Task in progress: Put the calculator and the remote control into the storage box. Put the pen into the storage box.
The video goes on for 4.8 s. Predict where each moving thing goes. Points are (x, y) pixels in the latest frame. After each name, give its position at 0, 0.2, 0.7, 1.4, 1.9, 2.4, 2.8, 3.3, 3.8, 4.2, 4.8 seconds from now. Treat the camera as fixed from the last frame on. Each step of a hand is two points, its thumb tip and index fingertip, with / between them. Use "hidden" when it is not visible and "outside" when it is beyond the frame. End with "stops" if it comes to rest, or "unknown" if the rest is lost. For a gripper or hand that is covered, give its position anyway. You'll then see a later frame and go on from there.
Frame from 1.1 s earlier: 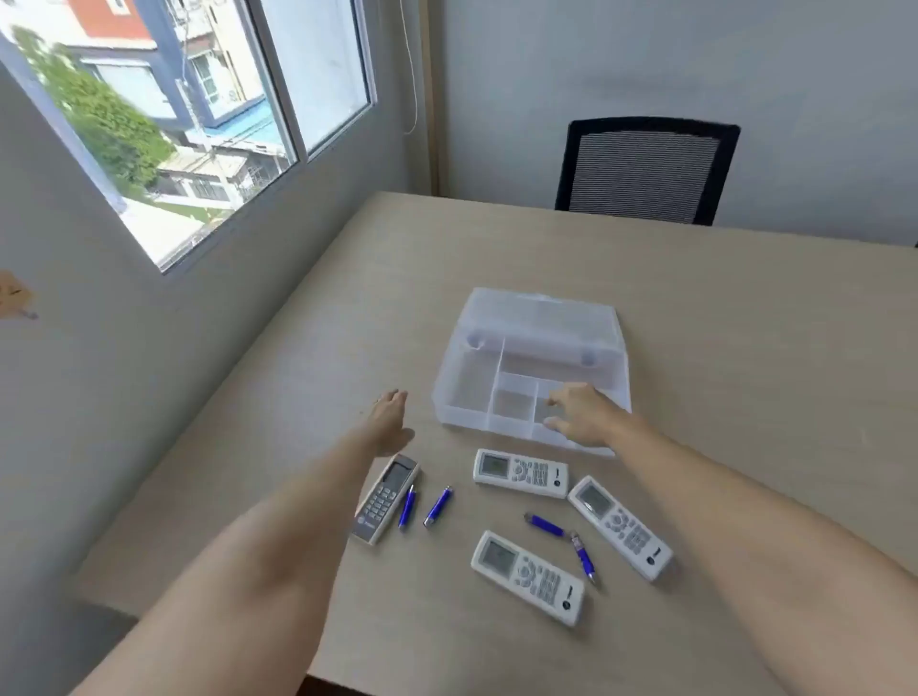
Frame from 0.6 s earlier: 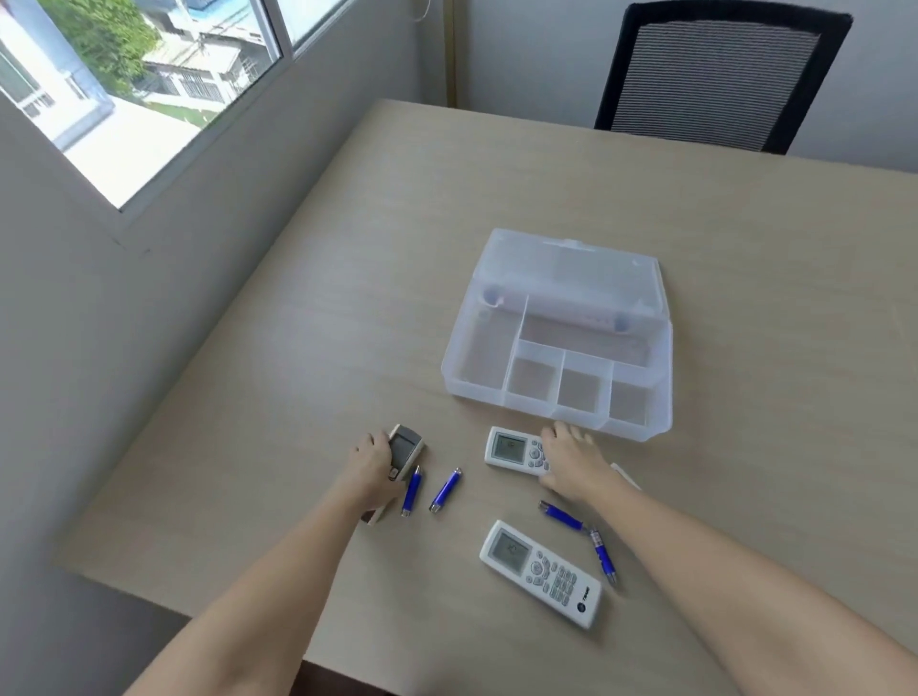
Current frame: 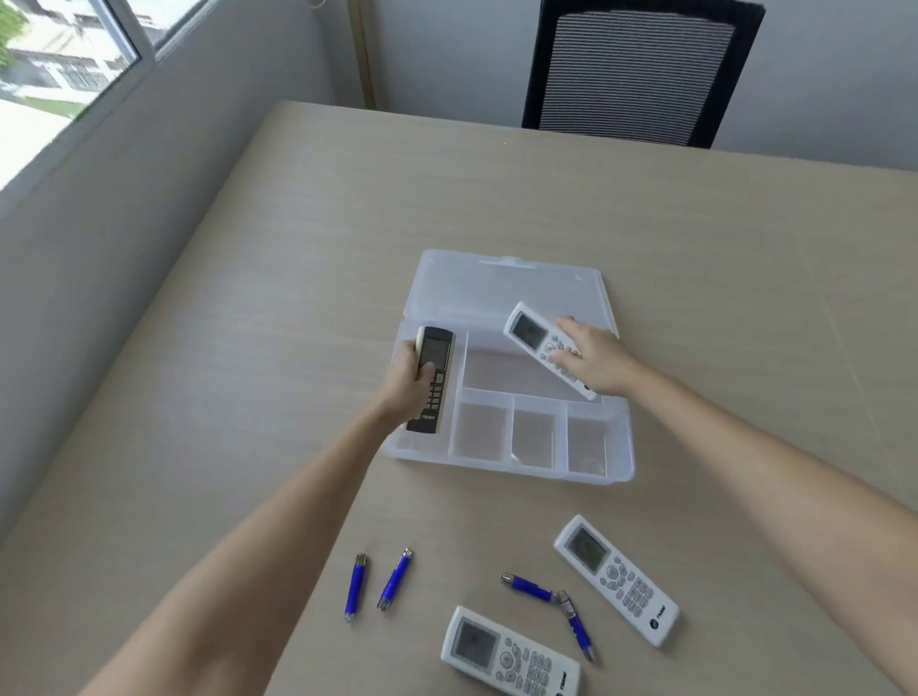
dark-faced calculator: (429, 379) (428, 407) (435, 409) stops
white remote control: (551, 350) (522, 372) (515, 380) (518, 389) (518, 389) hidden hidden hidden hidden hidden hidden
white remote control: (617, 580) (617, 580) (617, 580) (615, 579) (596, 385) (516, 378) (520, 377) hidden hidden hidden hidden
white remote control: (511, 659) (511, 659) (511, 659) (504, 677) (442, 456) (428, 323) (522, 340) (524, 372) stops
short blue pen: (356, 587) (356, 587) (356, 587) (356, 587) (356, 587) (356, 587) (356, 587) (356, 587) (356, 587) (347, 567) (401, 566)
short blue pen: (577, 627) (577, 627) (577, 627) (577, 627) (577, 627) (577, 627) (577, 627) (577, 627) (577, 627) (579, 624) (532, 580)
left hand: (426, 365)/(424, 360) (425, 390)/(419, 385) (432, 408)/(418, 402) outside/(475, 620) (425, 532)/(426, 478) (437, 346)/(430, 346) (510, 324)/(501, 335) (510, 355)/(513, 351) (380, 461)/(375, 440) (350, 575)/(338, 591) (390, 597)/(388, 582)
right hand: (552, 349)/(555, 333) (519, 380)/(514, 354) (517, 381)/(514, 360) (627, 634)/(649, 594) (629, 404)/(629, 386) (540, 384)/(539, 362) (642, 396)/(627, 399) (636, 410)/(650, 435) (637, 498)/(625, 511) (582, 660)/(602, 635) (542, 600)/(543, 587)

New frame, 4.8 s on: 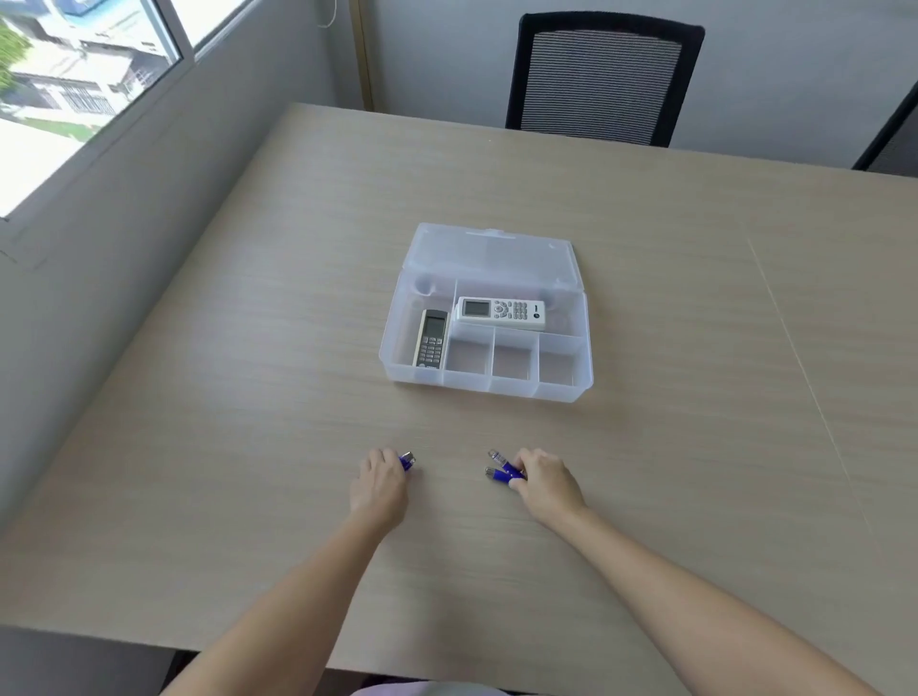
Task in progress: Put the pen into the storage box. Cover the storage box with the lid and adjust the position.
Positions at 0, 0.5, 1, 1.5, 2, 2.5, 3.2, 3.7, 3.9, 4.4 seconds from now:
short blue pen: (402, 462) (448, 373) (459, 358) (551, 344) (564, 366) (544, 369) (544, 369) hidden hidden hidden
short blue pen: (406, 465) (455, 373) (467, 361) (554, 350) (564, 372) (550, 373) (550, 373) hidden hidden hidden
short blue pen: (503, 476) (553, 382) (556, 366) (559, 381) (559, 381) (559, 381) (559, 381) hidden hidden hidden
short blue pen: (508, 466) (562, 382) (561, 366) (567, 378) (567, 378) (567, 378) (567, 378) hidden hidden hidden
left hand: (393, 480)/(391, 471) (456, 376)/(461, 382) (473, 355)/(479, 360) (553, 361)/(561, 350) (553, 362)/(558, 361) (420, 335)/(392, 315) (400, 312)/(391, 310) (449, 363)/(394, 327) (451, 372)/(380, 322) (450, 373)/(380, 320)
right hand: (515, 476)/(517, 469) (553, 391)/(556, 408) (564, 378)/(572, 376) (583, 361)/(580, 363) (580, 361)/(578, 363) (585, 284)/(581, 298) (657, 224)/(592, 250) (528, 377)/(592, 343) (519, 382)/(598, 343) (521, 384)/(599, 342)

